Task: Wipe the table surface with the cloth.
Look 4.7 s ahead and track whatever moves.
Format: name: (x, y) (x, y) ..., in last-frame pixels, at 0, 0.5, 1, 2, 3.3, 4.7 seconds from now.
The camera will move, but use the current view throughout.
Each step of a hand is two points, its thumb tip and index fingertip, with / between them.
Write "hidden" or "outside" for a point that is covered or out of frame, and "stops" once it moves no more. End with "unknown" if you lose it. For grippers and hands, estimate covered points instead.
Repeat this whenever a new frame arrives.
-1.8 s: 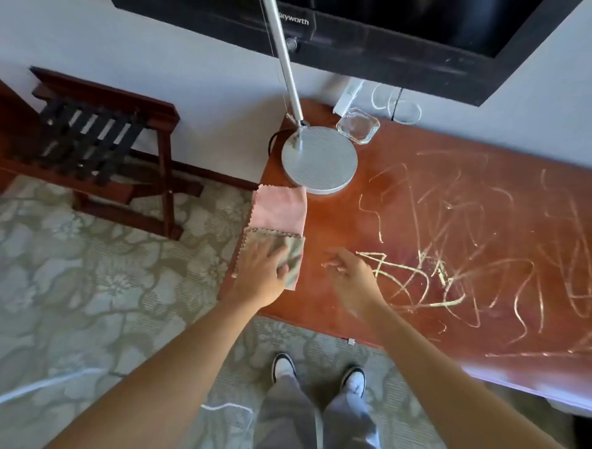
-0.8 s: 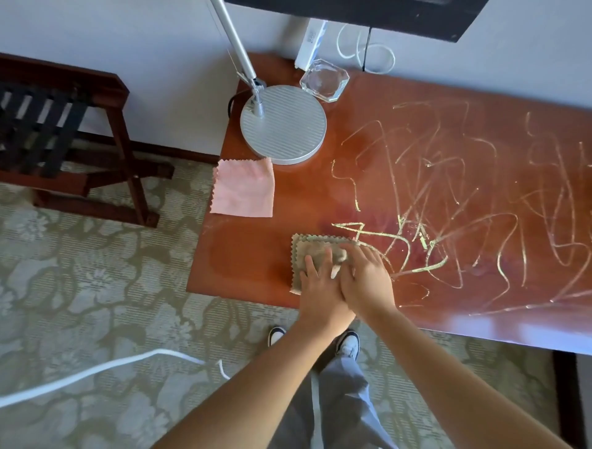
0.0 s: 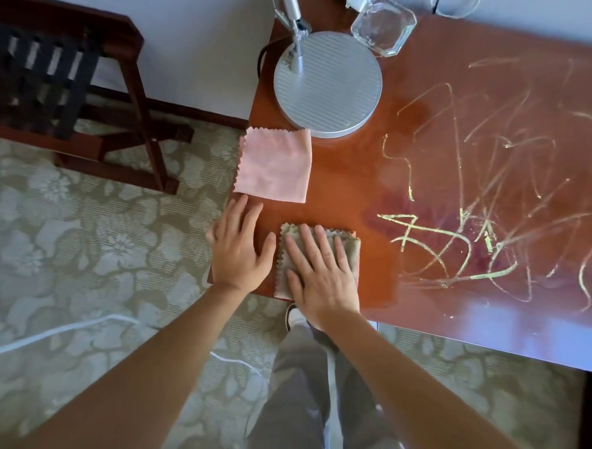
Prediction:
folded gray-green cloth: (317, 264) (362, 283) (352, 227) (402, 254) (404, 225) (430, 111)
left hand: (267, 233)/(256, 208) (321, 232)/(319, 207) (319, 226)/(310, 202) (351, 231)/(351, 203) (351, 227)/(349, 198) (403, 172)/(388, 149)
right hand: (293, 270)/(295, 237) (336, 286)/(340, 253) (328, 235)/(330, 201) (375, 255)/(380, 221) (377, 223)/(380, 193) (408, 111)/(407, 84)

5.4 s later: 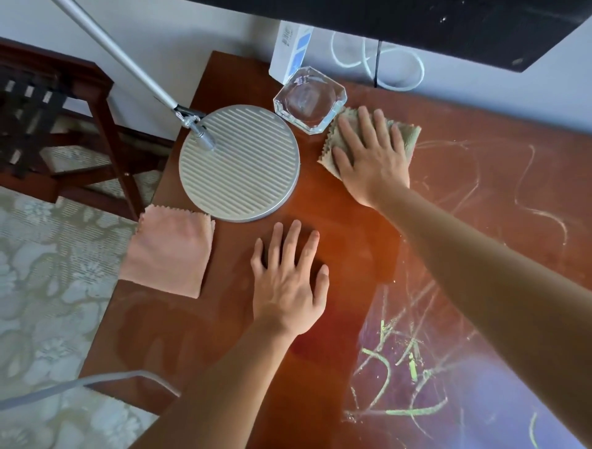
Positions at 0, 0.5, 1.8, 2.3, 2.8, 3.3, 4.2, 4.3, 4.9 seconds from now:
folded gray-green cloth: (368, 148) (390, 140) (400, 210) (408, 201) (368, 176) (391, 169) (378, 304) (389, 273) (374, 327)
right hand: (336, 148)/(343, 117) (359, 138)/(367, 107) (367, 209)/(369, 175) (377, 203)/(383, 170) (340, 176)/(344, 143) (357, 168)/(365, 136) (344, 309)/(349, 269) (353, 273)/(359, 234) (340, 328)/(345, 287)

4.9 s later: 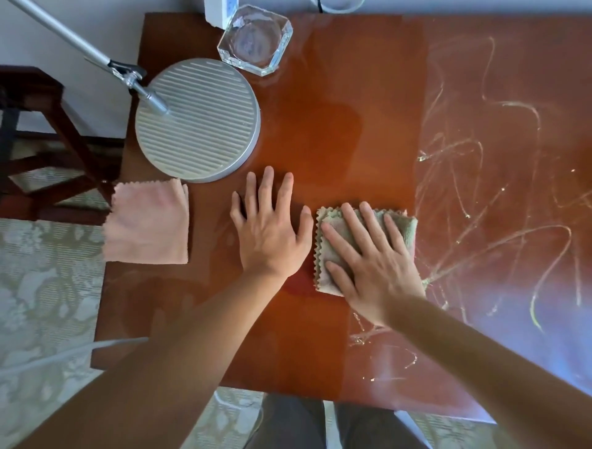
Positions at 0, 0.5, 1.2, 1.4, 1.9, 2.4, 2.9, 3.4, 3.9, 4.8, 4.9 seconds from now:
folded gray-green cloth: (364, 253) (364, 254) (338, 334) (355, 348) (346, 352) (421, 371) (423, 333) (458, 244) (454, 229) (444, 192) (439, 251)
left hand: (302, 206)/(284, 174) (304, 211)/(287, 177) (309, 260)/(313, 227) (311, 261)/(313, 227) (310, 263)/(309, 229) (384, 270)/(385, 230) (384, 272)/(385, 231) (382, 272)/(382, 234) (385, 263)/(377, 227) (380, 188)/(369, 156) (379, 189)/(369, 156)
right hand: (332, 261)/(330, 223) (329, 254)/(340, 215) (307, 327)/(320, 287) (325, 344)/(333, 302) (315, 346)/(327, 306) (386, 355)/(403, 317) (392, 323)/(405, 284) (425, 237)/(436, 200) (420, 231)/(418, 192) (411, 200)/(408, 161) (405, 257)/(398, 218)

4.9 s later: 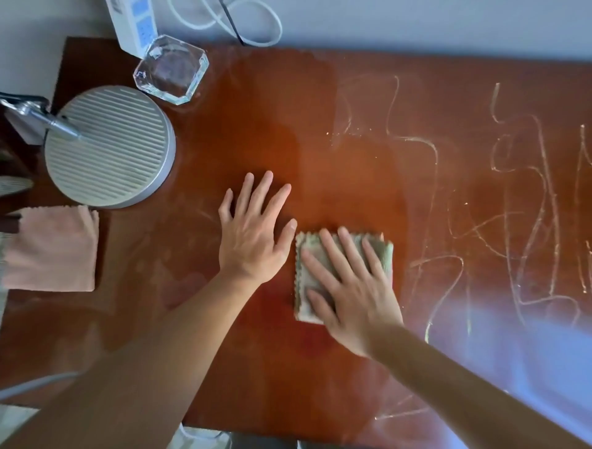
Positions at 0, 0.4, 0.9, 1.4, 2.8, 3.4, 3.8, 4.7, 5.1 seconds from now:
folded gray-green cloth: (343, 279) (352, 211) (316, 312) (376, 397) (322, 359) (355, 331) (386, 225) (389, 229) (359, 233)
left hand: (289, 216)/(282, 184) (282, 210)/(281, 183) (293, 223)/(290, 190) (321, 258)/(326, 222) (326, 257)/(328, 224) (324, 257)/(325, 225) (324, 254)/(326, 223) (315, 194)/(300, 161) (313, 194)/(300, 161)
right hand: (312, 285)/(309, 245) (319, 215)/(328, 179) (282, 314)/(287, 272) (341, 385)/(356, 345) (292, 351)/(305, 311) (326, 329)/(332, 288) (353, 228)/(359, 192) (356, 235)/(354, 197) (328, 241)/(327, 204)

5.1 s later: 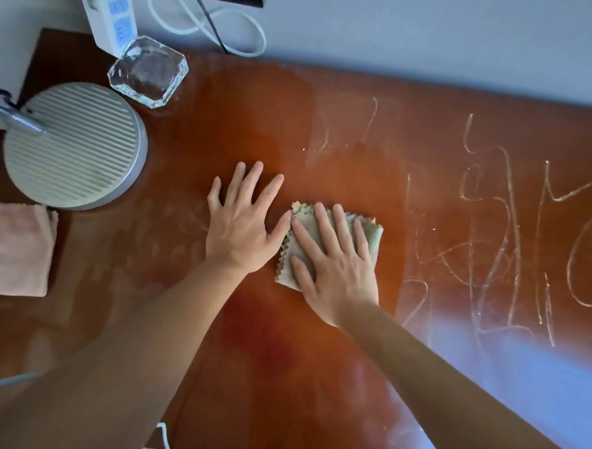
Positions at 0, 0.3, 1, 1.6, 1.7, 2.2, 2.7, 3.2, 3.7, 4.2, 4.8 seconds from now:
folded gray-green cloth: (328, 251) (367, 164) (325, 237) (323, 183) (341, 125) (316, 101) (342, 197) (384, 191) (389, 176) (330, 184) (311, 170)
left hand: (285, 209)/(275, 174) (286, 208)/(276, 175) (273, 204)/(267, 175) (273, 203)/(269, 175) (273, 203)/(269, 177) (274, 204)/(267, 176) (274, 203)/(268, 176) (274, 203)/(267, 176) (273, 203)/(265, 175) (264, 202)/(267, 174) (257, 182)/(256, 152)
right hand: (297, 258)/(299, 220) (336, 166)/(340, 134) (293, 247)/(288, 211) (293, 191)/(288, 157) (306, 129)/(305, 100) (286, 102)/(285, 74) (311, 200)/(308, 168) (349, 196)/(352, 161) (358, 175)/(364, 142) (299, 184)/(302, 150) (275, 168)/(280, 136)

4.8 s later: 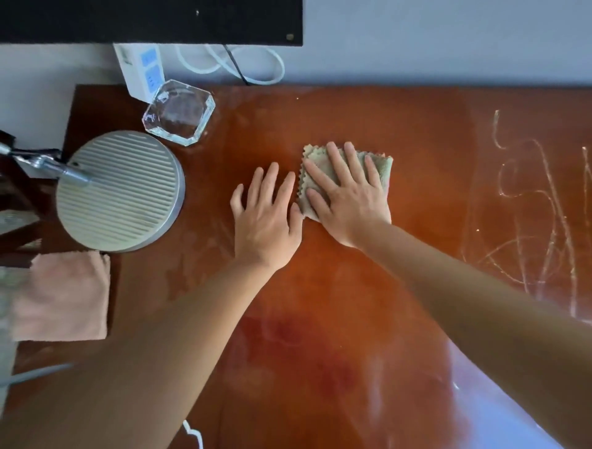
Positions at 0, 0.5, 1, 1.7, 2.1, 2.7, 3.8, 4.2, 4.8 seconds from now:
folded gray-green cloth: (344, 186) (312, 115) (259, 115) (394, 247) (460, 193) (480, 147) (496, 164) (483, 182) (474, 205)
left hand: (294, 204)/(287, 175) (290, 198)/(276, 172) (290, 200)/(276, 173) (330, 213)/(321, 181) (401, 202)/(392, 177) (414, 192)/(399, 166) stops
right hand: (310, 188)/(309, 157) (283, 113)/(278, 87) (230, 122)/(222, 96) (366, 245)/(367, 213) (430, 189)/(431, 158) (450, 146)/(443, 118) (465, 167)/(456, 137) (453, 185)/(445, 153) (443, 205)/(437, 173)

